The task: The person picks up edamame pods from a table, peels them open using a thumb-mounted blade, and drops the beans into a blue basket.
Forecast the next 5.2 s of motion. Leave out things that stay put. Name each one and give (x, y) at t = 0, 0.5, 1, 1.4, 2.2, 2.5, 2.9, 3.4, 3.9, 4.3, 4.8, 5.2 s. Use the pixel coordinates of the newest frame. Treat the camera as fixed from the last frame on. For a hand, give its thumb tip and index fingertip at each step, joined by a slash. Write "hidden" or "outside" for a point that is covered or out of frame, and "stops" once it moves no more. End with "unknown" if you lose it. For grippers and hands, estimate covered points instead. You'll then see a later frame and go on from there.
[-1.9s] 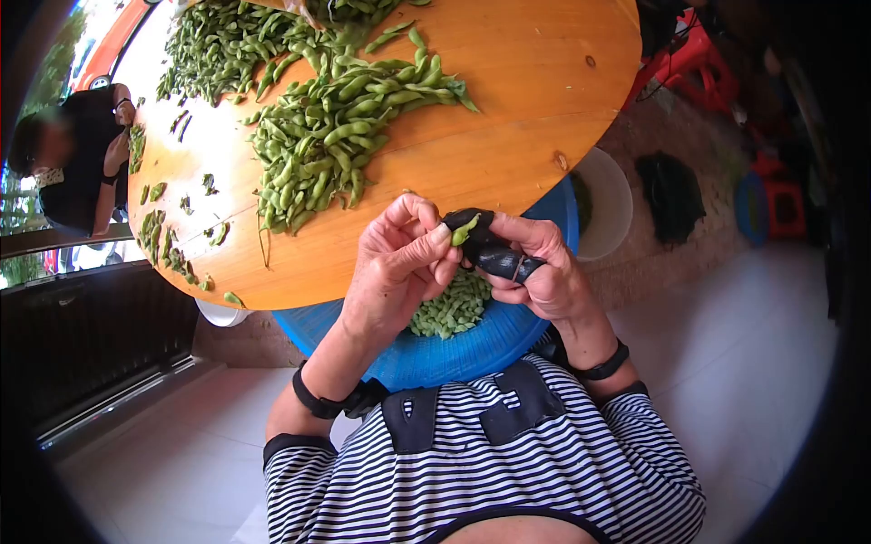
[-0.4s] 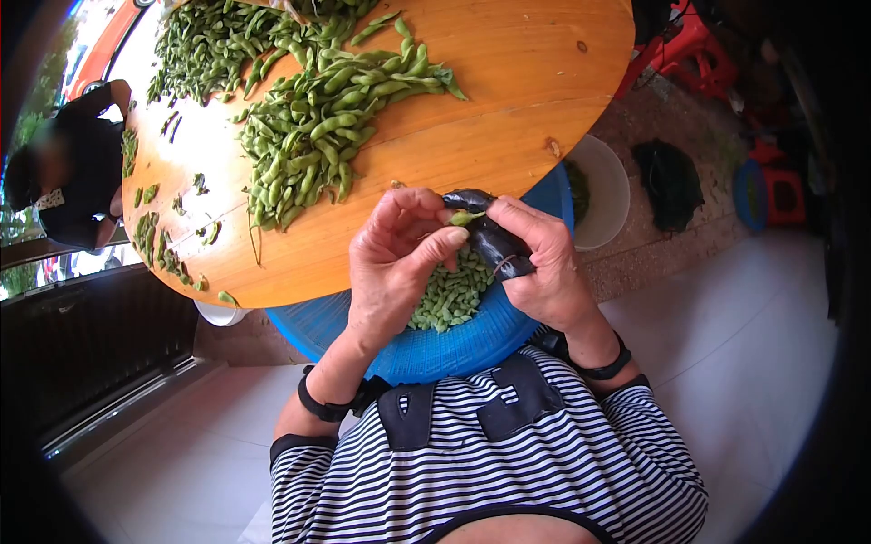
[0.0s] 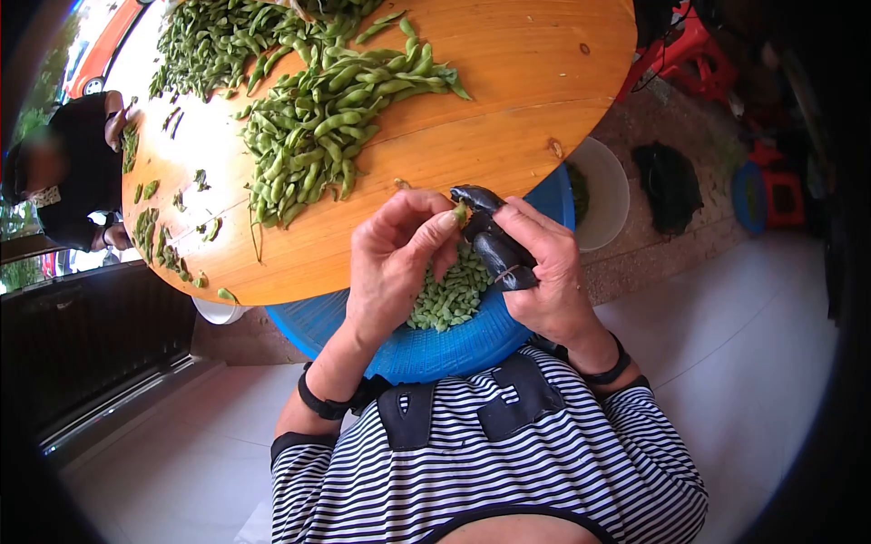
green edamame pod: (460, 214) (462, 216) (463, 226) (452, 226) (457, 256) (538, 208) hidden hidden hidden hidden hidden hidden
green edamame pod: hidden hidden hidden hidden hidden hidden hidden (421, 188) (441, 207) (452, 214) (444, 209) (432, 204)
left hand: (449, 218)/(454, 215) (462, 229)/(467, 219) (457, 235)/(455, 240) (435, 216)/(445, 240) (441, 254)/(440, 284) (489, 243)/(499, 223) (321, 132)/(319, 117) (409, 207)/(416, 214) (427, 230)/(423, 228) (455, 222)/(448, 216) (436, 222)/(443, 198) (435, 220)/(452, 190)
right hand: (502, 262)/(484, 221) (508, 264)/(483, 219) (512, 262)/(473, 231) (495, 257)/(464, 231) (499, 280)/(479, 235) (559, 230)/(552, 199) (654, 195)/(660, 176) (479, 237)/(434, 211) (489, 241)/(450, 222) (494, 259)/(459, 229) (485, 251)/(463, 219) (460, 265)/(454, 219)

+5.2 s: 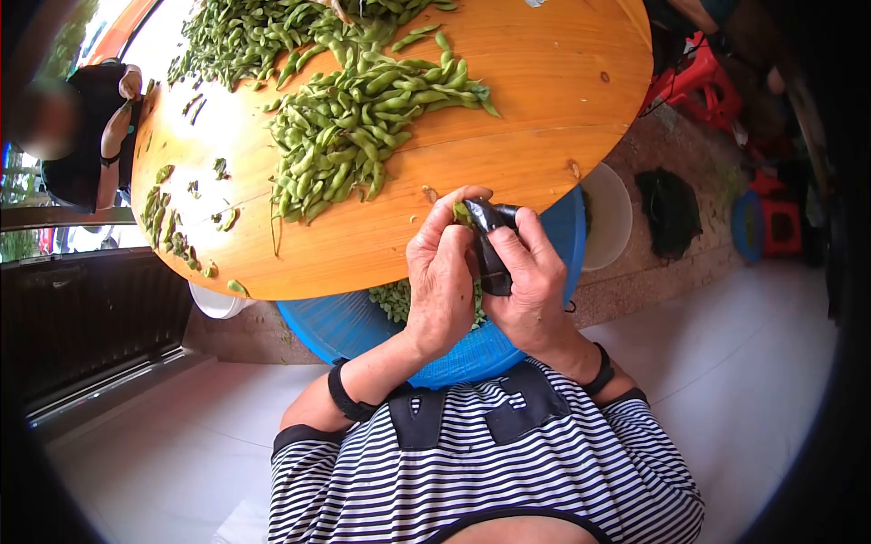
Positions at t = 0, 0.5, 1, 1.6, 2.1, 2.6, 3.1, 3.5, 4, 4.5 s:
green edamame pod: (461, 212) (470, 217) (455, 221) (472, 249) (465, 240) (528, 237) hidden hidden hidden hidden
left hand: (463, 227)/(480, 201) (464, 219)/(486, 223) (451, 226)/(462, 225) (463, 250)/(475, 249) (467, 250)/(483, 247) (477, 288)/(499, 268) (371, 186)/(368, 173) (450, 231)/(449, 222) (459, 240)/(455, 241) (467, 239)/(456, 234)
right hand: (482, 272)/(483, 227) (507, 264)/(493, 226) (491, 262)/(473, 234) (499, 248)/(484, 217) (499, 258)/(495, 227) (555, 247)/(547, 202) (660, 234)/(662, 200) (510, 262)/(486, 226) (513, 262)/(479, 233) (505, 265)/(477, 231)

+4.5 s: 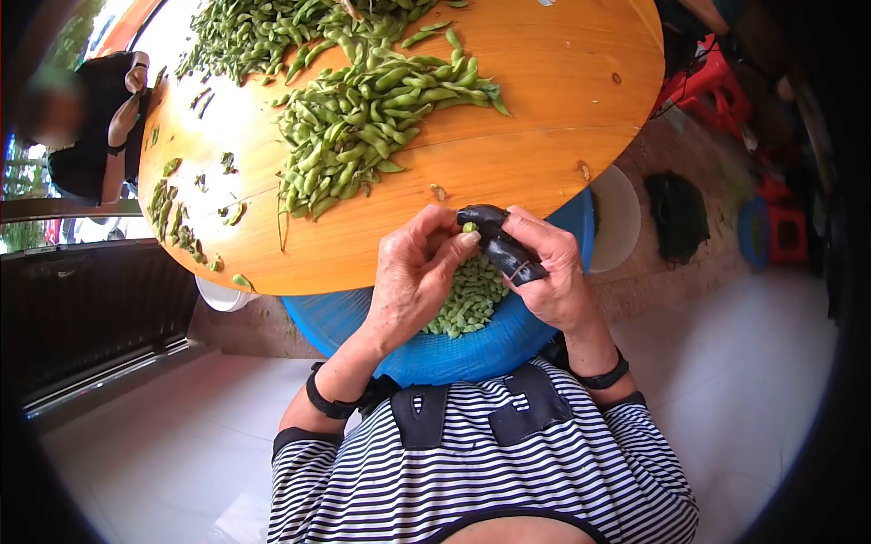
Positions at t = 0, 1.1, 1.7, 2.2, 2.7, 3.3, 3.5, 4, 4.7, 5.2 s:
green edamame pod: (470, 228) (452, 222) (608, 202) hidden hidden hidden hidden hidden hidden hidden
green edamame pod: (389, 166) (389, 166) (389, 166) (430, 191) (470, 217) (475, 237) (476, 241) (470, 247) (647, 213) hidden
left hand: (474, 240)/(464, 234) (438, 221)/(461, 220) (466, 300)/(488, 287) (403, 175)/(413, 160) (460, 229)/(456, 222) (467, 237)/(460, 228) (490, 250)/(475, 228) (463, 256)/(473, 229) (412, 235)/(422, 217) (361, 160)/(377, 138)
right hand: (511, 267)/(485, 232) (494, 270)/(481, 231) (630, 246)/(630, 212) (629, 237)/(619, 204) (516, 255)/(488, 240) (524, 266)/(495, 248) (519, 272)/(492, 248) (508, 293)/(493, 254) (667, 258)/(670, 222) (670, 252)/(680, 212)

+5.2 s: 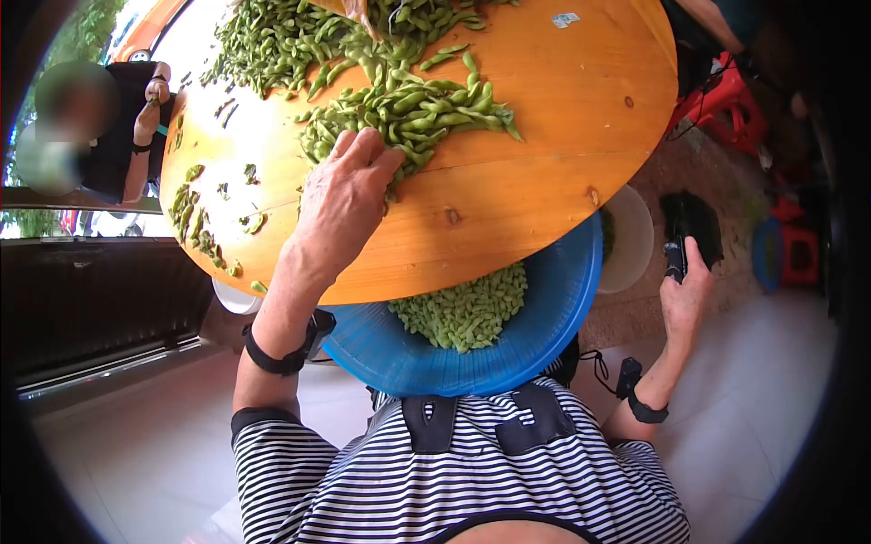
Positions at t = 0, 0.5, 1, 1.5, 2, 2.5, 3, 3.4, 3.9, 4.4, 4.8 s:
green edamame pod: hidden hidden (476, 223) (493, 235) (490, 229) (491, 245) (495, 261) (482, 254) (463, 263) stops
left hand: (379, 180)/(395, 160) (374, 191)/(390, 169) (467, 237)/(471, 217) (472, 240)/(482, 228) (479, 250)/(480, 233) (479, 256)/(480, 247) (495, 281)/(490, 261) (482, 259)/(484, 258) (469, 265)/(481, 261) (453, 281)/(466, 264) (452, 278)/(461, 261)
right hand: (677, 276)/(688, 236) (591, 251)/(583, 222) (521, 265)/(497, 218) (526, 275)/(502, 237) (535, 265)/(508, 241) (525, 291)/(507, 260) (532, 301)/(507, 272) (529, 294)/(505, 265) (517, 305)/(494, 266) (519, 285)/(486, 256) (483, 287)/(482, 233)

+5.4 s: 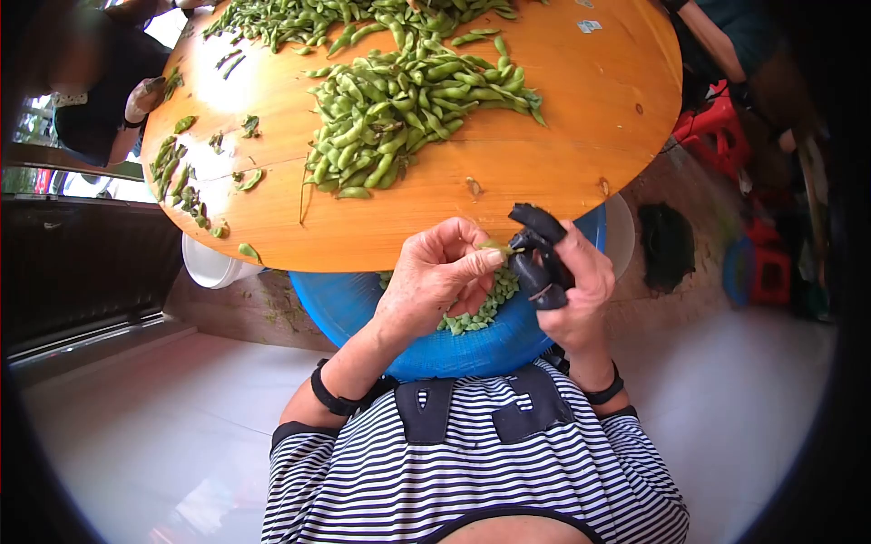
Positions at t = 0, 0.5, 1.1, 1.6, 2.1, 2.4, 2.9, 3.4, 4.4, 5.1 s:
green edamame pod: hidden hidden hidden (499, 190) (517, 212) (522, 237) (516, 240) (489, 213) (496, 227) hidden
left hand: (492, 260)/(493, 250) (496, 273)/(496, 256) (366, 176)/(366, 166) (486, 217)/(483, 212) (494, 232)/(491, 228) (493, 241)/(495, 241) (512, 245)/(520, 223) (490, 216)/(514, 200) (490, 218)/(507, 220) (386, 187)/(384, 176)
right hand: (533, 264)/(531, 228) (520, 270)/(499, 227) (676, 270)/(681, 246) (559, 265)/(522, 237) (553, 250)/(520, 235) (570, 251)/(527, 240) (553, 279)/(539, 248) (502, 282)/(517, 232) (533, 268)/(516, 231) (670, 281)/(667, 247)

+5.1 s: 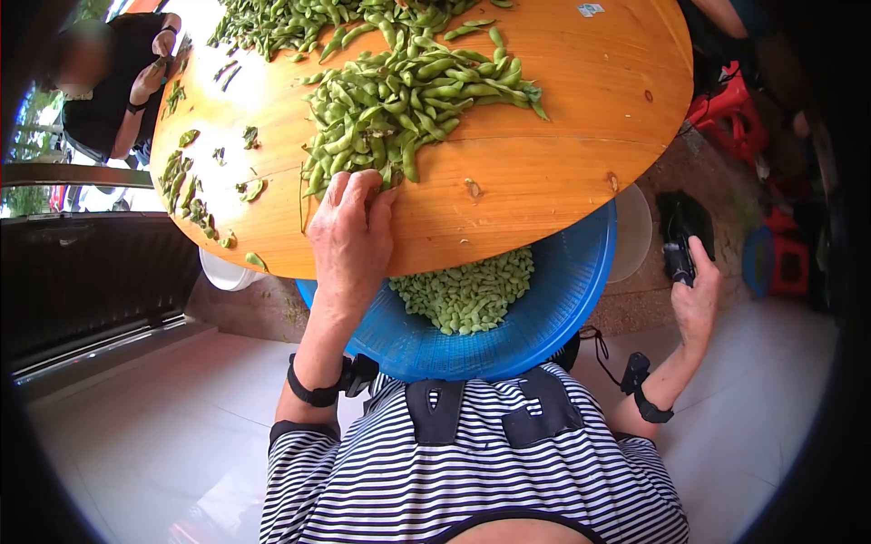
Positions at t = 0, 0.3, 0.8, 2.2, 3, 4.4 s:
left hand: (381, 194)/(379, 183) (381, 203)/(375, 193) (491, 241)/(490, 232) (483, 242)/(498, 219) (406, 176)/(398, 170) (503, 228)/(501, 223)
right hand: (684, 280)/(681, 244) (605, 272)/(580, 230) (539, 276)/(512, 255) (532, 283)/(520, 244) (659, 258)/(659, 231) (546, 267)/(526, 234)

